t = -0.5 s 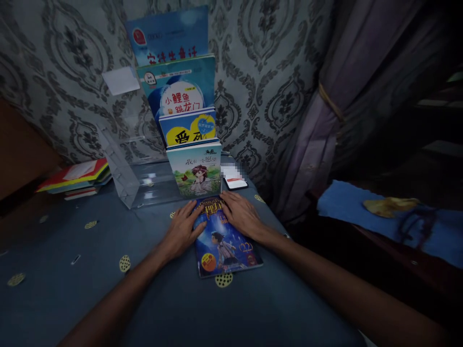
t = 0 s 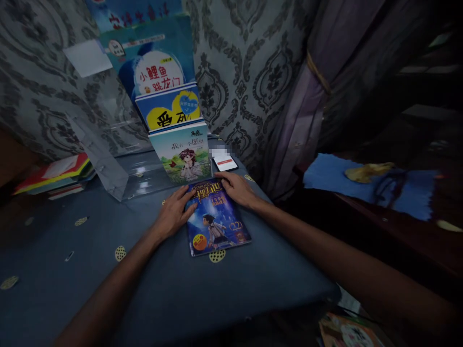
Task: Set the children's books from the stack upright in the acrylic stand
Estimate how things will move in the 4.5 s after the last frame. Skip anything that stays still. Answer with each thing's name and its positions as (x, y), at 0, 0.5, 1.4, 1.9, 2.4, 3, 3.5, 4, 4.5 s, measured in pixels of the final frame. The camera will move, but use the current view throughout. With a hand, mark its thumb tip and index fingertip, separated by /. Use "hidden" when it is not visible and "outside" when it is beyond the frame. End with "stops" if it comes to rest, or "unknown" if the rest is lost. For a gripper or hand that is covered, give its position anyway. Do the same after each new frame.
dark blue book with gold title: (216, 216) (204, 217) (202, 220) (200, 225) (188, 229) (183, 223) (185, 223) (184, 224) (184, 240)
left hand: (197, 203)/(195, 191) (197, 201)/(196, 191) (193, 204)/(197, 199) (192, 205)/(195, 201) unknown
right hand: (222, 180)/(212, 174) (219, 194)/(214, 187) (226, 232)/(223, 229) (221, 246)/(216, 240) (224, 242)/(214, 227) (226, 232)/(214, 230) (225, 222)/(207, 231) (218, 238)/(212, 231) (218, 237)/(211, 214)

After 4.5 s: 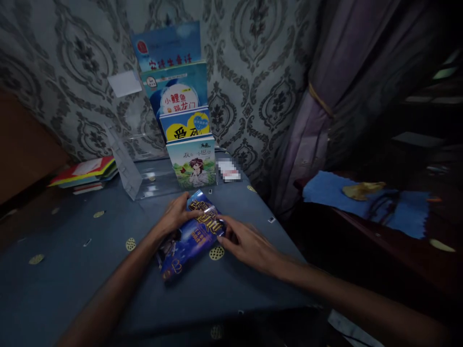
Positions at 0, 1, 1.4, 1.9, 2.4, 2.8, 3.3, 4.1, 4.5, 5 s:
dark blue book with gold title: (188, 235) (189, 190) (195, 182) (193, 163) (188, 144) (193, 148) (195, 157) (195, 162) stops
left hand: (201, 209)/(193, 204) (173, 169)/(171, 170) (178, 165)/(177, 165) (176, 151)/(174, 152) (168, 137)/(165, 135) (175, 141)/(171, 135) (179, 152)/(175, 149) (180, 164)/(174, 157) stops
right hand: (219, 236)/(214, 216) (200, 184)/(203, 182) (205, 175)/(205, 173) (207, 158)/(204, 153) (205, 142)/(205, 139) (209, 147)/(210, 146) (210, 156)/(211, 156) (209, 162)/(211, 151) (210, 162)/(207, 151) (211, 162)/(207, 151)

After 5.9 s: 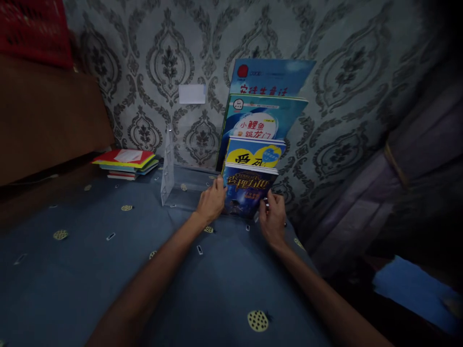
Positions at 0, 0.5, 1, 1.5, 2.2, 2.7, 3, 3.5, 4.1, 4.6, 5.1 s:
left hand: (226, 188)/(222, 178) (225, 188)/(222, 180) (225, 188)/(220, 176) (223, 187)/(217, 176) (215, 180)/(212, 170) (192, 187)/(190, 178) (170, 180)/(170, 175) (160, 196)/(161, 195) (160, 198)/(163, 199) (156, 197)/(159, 197) (158, 197)/(158, 198)
right hand: (262, 200)/(260, 187) (261, 200)/(263, 186) (261, 198)/(264, 182) (264, 197)/(271, 180) (232, 217)/(223, 214) (204, 247)/(206, 249) (204, 247)/(206, 252) (204, 245)/(205, 251) (205, 244)/(205, 251) (203, 246)/(203, 250) (203, 247)/(206, 252)

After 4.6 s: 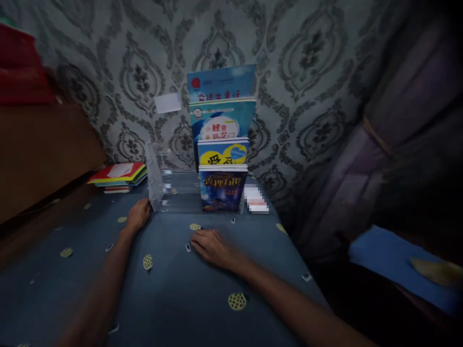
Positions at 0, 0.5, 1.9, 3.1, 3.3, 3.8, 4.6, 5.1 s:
red book with pink and white panel: (118, 173) (118, 173) (118, 173) (117, 174) (117, 175) (113, 182) (118, 207) (122, 212)
left hand: (148, 205)/(152, 204) (150, 205)/(151, 206) (143, 197)/(148, 196) (121, 184)/(125, 179) (119, 186)/(125, 181) (116, 197)/(124, 189) (112, 208)/(114, 206) (112, 205)/(108, 203)

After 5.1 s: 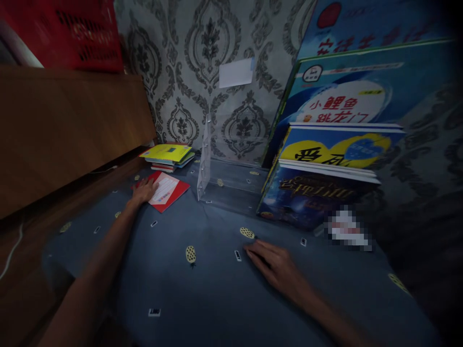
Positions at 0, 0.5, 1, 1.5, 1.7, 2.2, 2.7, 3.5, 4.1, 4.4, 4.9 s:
red book with pink and white panel: (163, 191) (161, 200) (164, 213) (185, 243) (204, 266) (227, 275) (312, 314) (315, 313) stops
left hand: (157, 183)/(153, 179) (156, 189)/(153, 184) (159, 202)/(156, 195) (176, 227)/(172, 219) (182, 231)/(180, 226) (201, 241)/(203, 223) (251, 267)/(254, 244) (255, 264)/(265, 251) (243, 248)/(253, 235) (243, 247)/(252, 237) (252, 254)/(254, 244)
right hand: (248, 251)/(240, 254) (248, 251)/(241, 254) (247, 251)/(241, 255) (255, 244)/(247, 248) (263, 239)/(255, 243) (298, 248)/(287, 249) (300, 288)/(286, 288) (284, 308)/(270, 275) (255, 267)/(241, 254) (253, 263)/(241, 254) (273, 275)/(262, 255)

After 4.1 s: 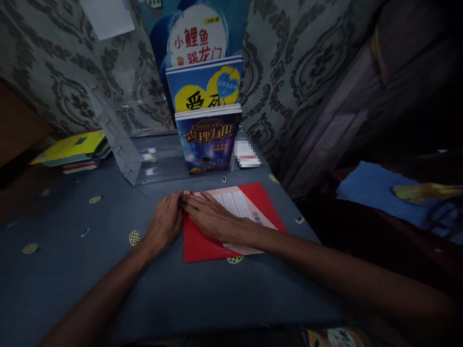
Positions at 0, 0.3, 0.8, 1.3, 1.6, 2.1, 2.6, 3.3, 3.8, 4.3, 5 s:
red book with pink and white panel: (231, 222) (231, 222) (231, 222) (231, 222) (231, 222) (231, 222) (231, 222) (231, 222) (233, 222) (231, 238) (228, 223)
left hand: (180, 207)/(185, 192) (179, 206)/(185, 194) (187, 207)/(188, 199) (187, 207)/(189, 199) (183, 198)/(188, 193) (177, 196)/(186, 191) (178, 198)/(186, 194) (196, 213)/(194, 203) (197, 213)/(196, 205) (196, 207)/(204, 197) (233, 192)/(242, 185)
right hand: (191, 216)/(180, 213) (189, 214)/(181, 212) (204, 214)/(196, 204) (245, 203)/(235, 193) (254, 202)/(245, 190) (198, 221)/(180, 216) (203, 270)/(179, 268) (257, 202)/(243, 190) (288, 236)/(270, 226) (294, 305)/(268, 286) (223, 288)/(197, 279)

